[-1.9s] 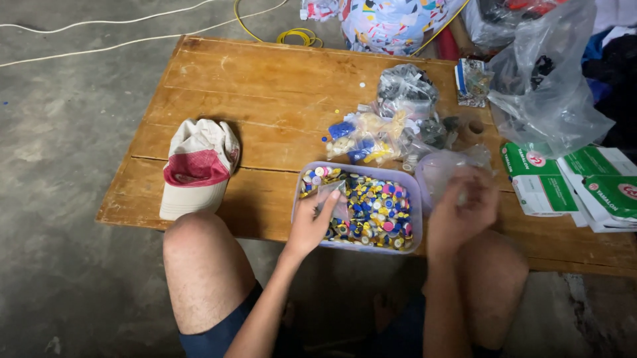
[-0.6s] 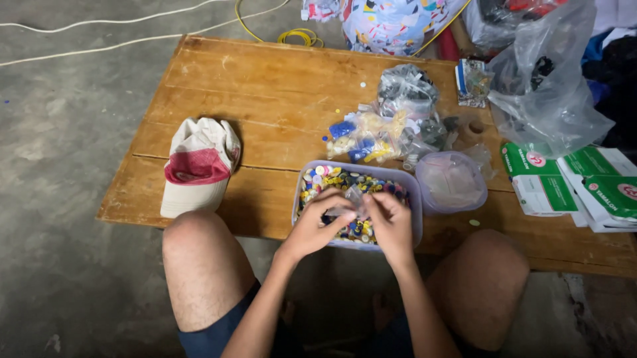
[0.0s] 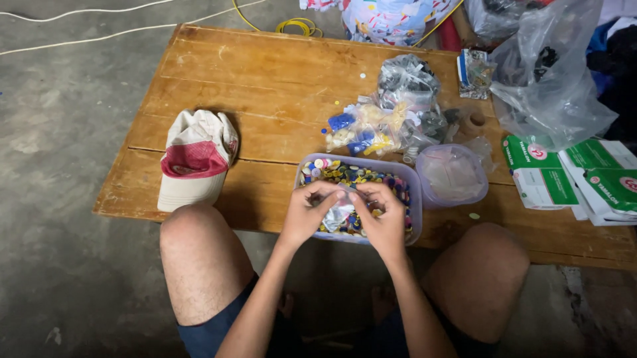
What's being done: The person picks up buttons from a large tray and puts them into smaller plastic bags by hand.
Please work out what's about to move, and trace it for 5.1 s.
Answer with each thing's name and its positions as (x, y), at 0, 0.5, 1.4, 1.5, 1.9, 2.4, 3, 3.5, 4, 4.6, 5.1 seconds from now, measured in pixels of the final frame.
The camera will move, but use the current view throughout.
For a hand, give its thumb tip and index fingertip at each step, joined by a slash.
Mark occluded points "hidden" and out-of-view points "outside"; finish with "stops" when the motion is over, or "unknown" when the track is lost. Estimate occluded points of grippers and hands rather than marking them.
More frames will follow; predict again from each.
small clear zip bag: (339, 209) (339, 208) (344, 215) (341, 213) (343, 207) (342, 201) (335, 197) (326, 186) (333, 191) (339, 195) (305, 184)
red button: hidden hidden hidden hidden hidden hidden hidden (342, 204) (358, 189) (365, 185) (364, 195)
left hand: (347, 194)/(348, 188) (334, 187)/(341, 189) (337, 198)/(350, 192) (331, 183)/(350, 184) (346, 199)/(353, 193) (343, 187)/(356, 181) (347, 197)/(353, 184) (337, 185)/(338, 171) (351, 202)/(341, 172) (354, 207)/(345, 173) (286, 171)/(314, 161)
right hand: (352, 195)/(358, 188) (356, 192)/(354, 190) (371, 196)/(365, 197) (366, 199)/(364, 200) (360, 194)/(357, 193) (352, 204)/(349, 202) (349, 206)/(344, 187) (342, 206)/(352, 189) (358, 194)/(356, 188) (364, 189)/(360, 180) (358, 195)/(354, 184)

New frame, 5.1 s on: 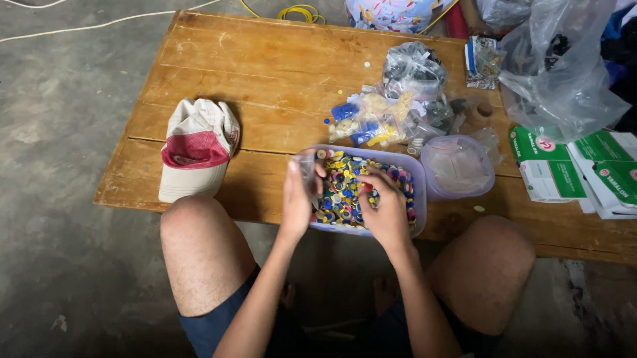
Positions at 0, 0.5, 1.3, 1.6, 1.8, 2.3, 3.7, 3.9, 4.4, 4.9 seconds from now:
small clear zip bag: (308, 176) (300, 173) (322, 170) (323, 176) (322, 175) (326, 175) (317, 176) stops
white button: hidden hidden hidden hidden hidden hidden (350, 176) (366, 183) hidden hidden
left hand: (288, 162)/(316, 152) (280, 163)/(297, 146) (334, 174)/(324, 148) (317, 165)/(322, 149) (319, 166)/(320, 148) (319, 164)/(325, 153) (307, 163)/(321, 155) (309, 164)/(321, 155) (312, 164)/(323, 156) (306, 163)/(324, 155)
right hand: (362, 188)/(358, 176) (322, 198)/(327, 166) (362, 177)/(360, 161) (344, 192)/(341, 180) (344, 188)/(345, 184) (365, 181)/(356, 173) (358, 190)/(351, 178) (369, 184)/(358, 173) (356, 190)/(349, 178) (356, 182)/(352, 170)

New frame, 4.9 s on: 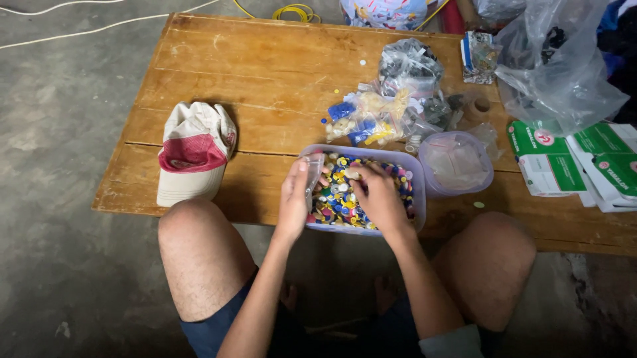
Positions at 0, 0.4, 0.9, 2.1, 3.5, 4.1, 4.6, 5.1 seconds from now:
small clear zip bag: (314, 176) (315, 175) (316, 172) (304, 183) (340, 189) (329, 131) (327, 136) (335, 146)
white button: hidden hidden hidden hidden hidden (354, 169) (349, 150) hidden
left hand: (302, 163)/(320, 155) (305, 163)/(321, 154) (301, 163)/(323, 156) (283, 166)/(307, 158) (357, 193)/(356, 171) (338, 110)/(337, 103) (346, 139)/(342, 131) (355, 151)/(355, 142)
right hand: (353, 181)/(349, 169) (363, 175)/(355, 171) (351, 189)/(350, 179) (353, 191)/(347, 187) (355, 181)/(351, 166) (354, 174)/(356, 169) (350, 148)/(349, 148) (355, 127)/(347, 121)

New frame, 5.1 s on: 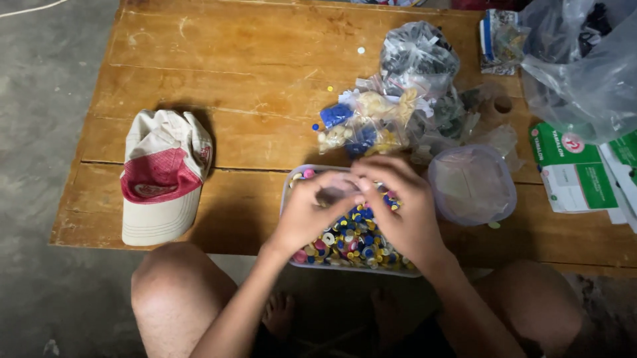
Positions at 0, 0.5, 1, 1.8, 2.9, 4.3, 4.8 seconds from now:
small clear zip bag: (336, 189) (296, 168) (291, 162) (286, 158) (281, 160) (331, 185) (340, 199)
cream button: hidden hidden hidden hidden (307, 192) (358, 176) (357, 197)
left hand: (362, 197)/(362, 183) (297, 153)/(302, 143) (290, 150)/(307, 150) (262, 142)/(285, 119) (255, 148)/(290, 131) (351, 188)/(360, 176) (359, 204)/(357, 191)
right hand: (364, 176)/(353, 168) (330, 196)/(327, 184) (336, 188)/(337, 189) (306, 193)/(304, 192) (315, 201)/(310, 192) (367, 174)/(366, 165) (365, 196)/(360, 191)

